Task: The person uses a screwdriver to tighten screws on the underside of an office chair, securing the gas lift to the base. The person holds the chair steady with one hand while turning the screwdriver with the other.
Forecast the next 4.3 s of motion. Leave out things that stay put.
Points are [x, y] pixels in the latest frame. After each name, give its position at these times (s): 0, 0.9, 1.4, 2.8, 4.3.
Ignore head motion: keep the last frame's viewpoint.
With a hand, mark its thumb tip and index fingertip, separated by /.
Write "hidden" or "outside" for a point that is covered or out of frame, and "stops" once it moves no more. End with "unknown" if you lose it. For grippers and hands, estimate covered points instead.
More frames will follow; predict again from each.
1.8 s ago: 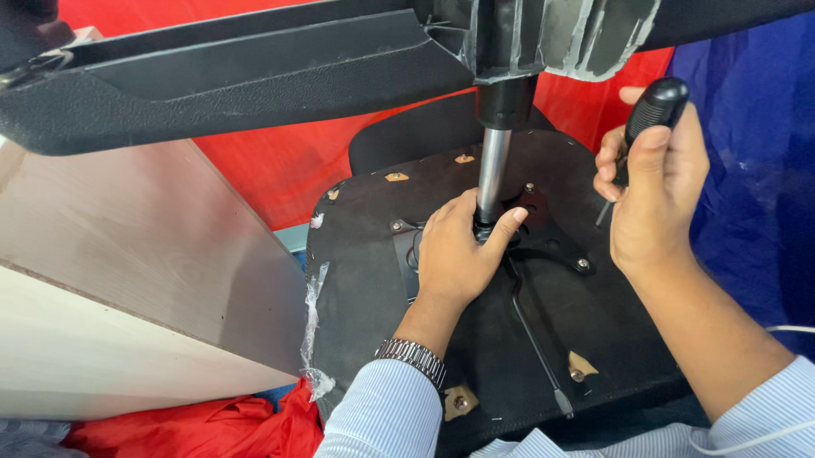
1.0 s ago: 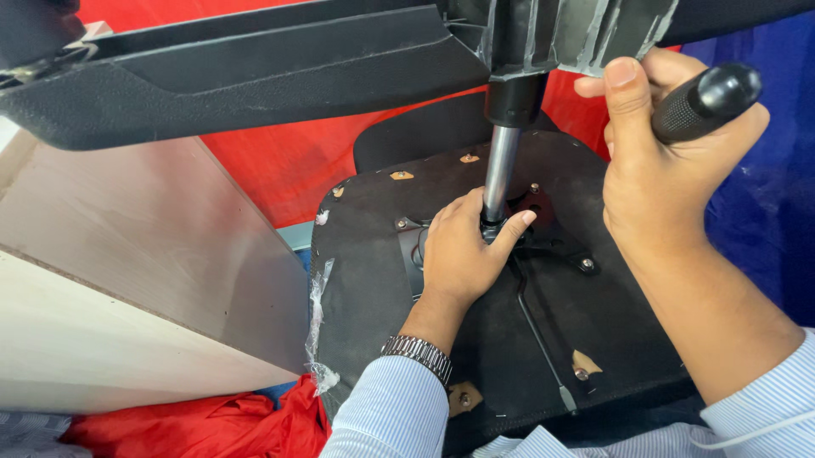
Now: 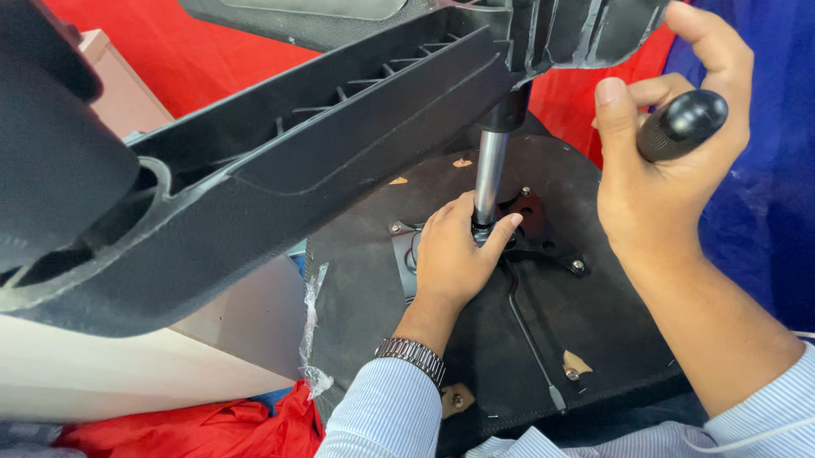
black-handled screwdriver: [670, 132] [683, 144] [679, 94] [682, 120] [612, 192]
black star-shaped wheeled chair base: [522, 36] [525, 40] [520, 40] [505, 45] [502, 50]
left hand: [520, 219]/[488, 208] [515, 222]/[489, 212] [515, 221]/[488, 211] [504, 207]/[488, 207] [506, 207]/[489, 205]
right hand: [616, 106]/[678, 50] [616, 102]/[682, 55] [616, 51]/[624, 63] [598, 82]/[603, 86] [548, 161]/[555, 150]

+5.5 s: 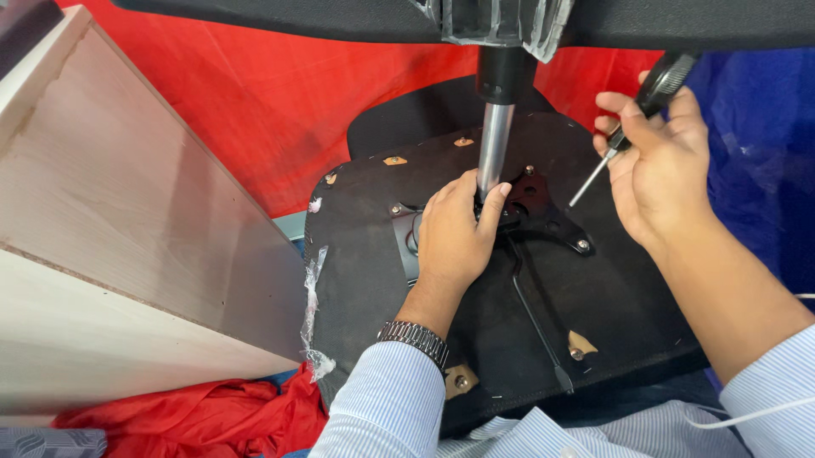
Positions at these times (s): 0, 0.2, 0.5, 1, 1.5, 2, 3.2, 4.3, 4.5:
black-handled screwdriver: [637, 117] [624, 106] [596, 113] [595, 122] [621, 154] [618, 152] [657, 151] [652, 156] [647, 157]
black star-shaped wheeled chair base: [507, 19] [507, 19] [507, 19] [507, 19] [507, 19] [514, 4] stops
left hand: [506, 187]/[488, 181] [506, 187]/[487, 184] [508, 187]/[487, 181] [513, 188]/[488, 181] [548, 115]/[519, 103] [523, 57]/[528, 75] [534, 174]/[493, 140] [512, 200]/[482, 187] [513, 201]/[481, 185]
right hand: [627, 108]/[643, 76] [609, 110]/[646, 78] [574, 122]/[614, 78] [570, 131]/[601, 100] [616, 142]/[653, 128] [608, 143]/[633, 134] [652, 135]/[684, 124] [640, 153]/[675, 113] [627, 152]/[662, 118]

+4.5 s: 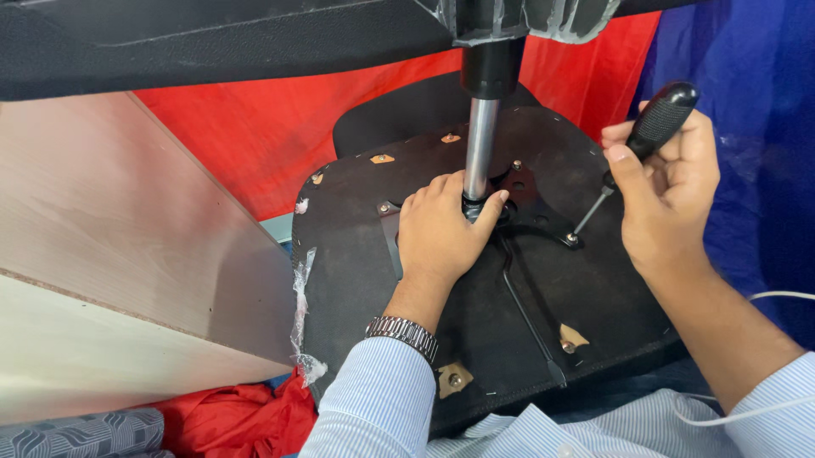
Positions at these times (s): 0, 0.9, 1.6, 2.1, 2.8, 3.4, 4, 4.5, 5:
black-handled screwdriver: [637, 149] [642, 164] [619, 159] [621, 158] [624, 157] [626, 162] [686, 109] [735, 148] outside
black star-shaped wheeled chair base: [497, 18] [497, 18] [497, 18] [497, 18] [497, 18] [497, 18] outside outside outside
right hand: [617, 144]/[651, 110] [701, 107]/[661, 134] [675, 92]/[636, 113] [661, 93]/[624, 98] [674, 94]/[632, 82] [695, 96]/[646, 111] outside outside [730, 137]/[756, 143]

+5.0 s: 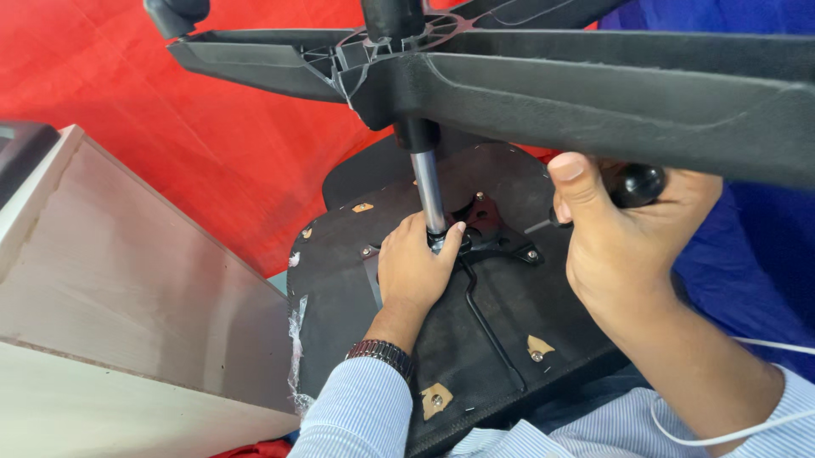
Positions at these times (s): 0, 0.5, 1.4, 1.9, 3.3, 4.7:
black-handled screwdriver: [630, 186] [564, 195] [461, 209] [520, 187] [456, 179] [548, 155]
black star-shaped wheeled chair base: [405, 76] [398, 65] [402, 52] [405, 66] [407, 44] [397, 74]
left hand: [461, 228]/[437, 222] [472, 248]/[418, 203] [461, 248]/[426, 201] [452, 235]/[428, 205] [459, 248]/[421, 197] [443, 220]/[426, 209]
right hand: [561, 163]/[588, 163] [516, 206]/[505, 191] [400, 216]/[384, 133] [458, 178]/[469, 98] [397, 191]/[428, 30] [586, 82]/[534, 90]

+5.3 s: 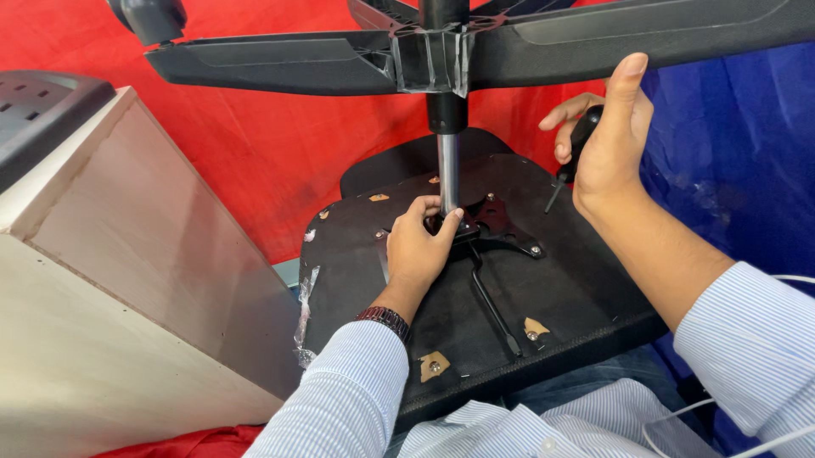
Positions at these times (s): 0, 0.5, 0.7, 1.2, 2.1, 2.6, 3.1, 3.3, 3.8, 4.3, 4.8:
black-handled screwdriver: [574, 150] [571, 149] [580, 156] [568, 168] [555, 179] [550, 174] stops
left hand: [461, 210]/[444, 203] [482, 218]/[452, 216] [478, 210]/[452, 214] stops
right hand: [648, 63]/[587, 87] [599, 84]/[594, 78] [591, 124]/[601, 85] [574, 138]/[575, 104] [567, 120]/[559, 121] [559, 123]/[552, 119] [567, 127]/[552, 125] [571, 120]/[555, 121] [569, 126]/[543, 128] [557, 134]/[545, 118] [559, 137]/[545, 121]

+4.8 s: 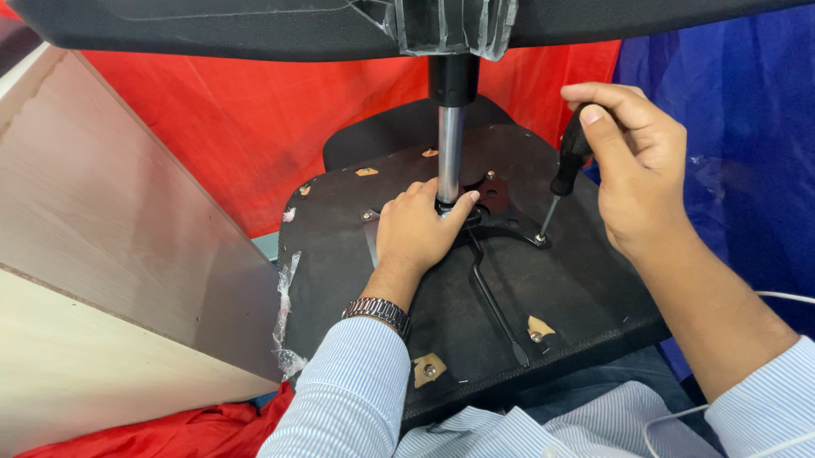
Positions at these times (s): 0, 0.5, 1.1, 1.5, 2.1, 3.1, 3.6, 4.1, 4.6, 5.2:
black-handled screwdriver: [569, 163] [585, 170] [582, 167] [574, 166] [575, 170] [581, 170] [592, 170] [589, 173] [578, 166] [583, 168]
right hand: [586, 116]/[570, 97] [630, 102]/[592, 121] [604, 107]/[590, 100] [590, 110]/[574, 104] [582, 116]/[582, 106] [608, 111]/[578, 103] [644, 109]/[602, 135] [621, 110]/[602, 126] [608, 108]/[615, 106] [628, 107]/[598, 120]

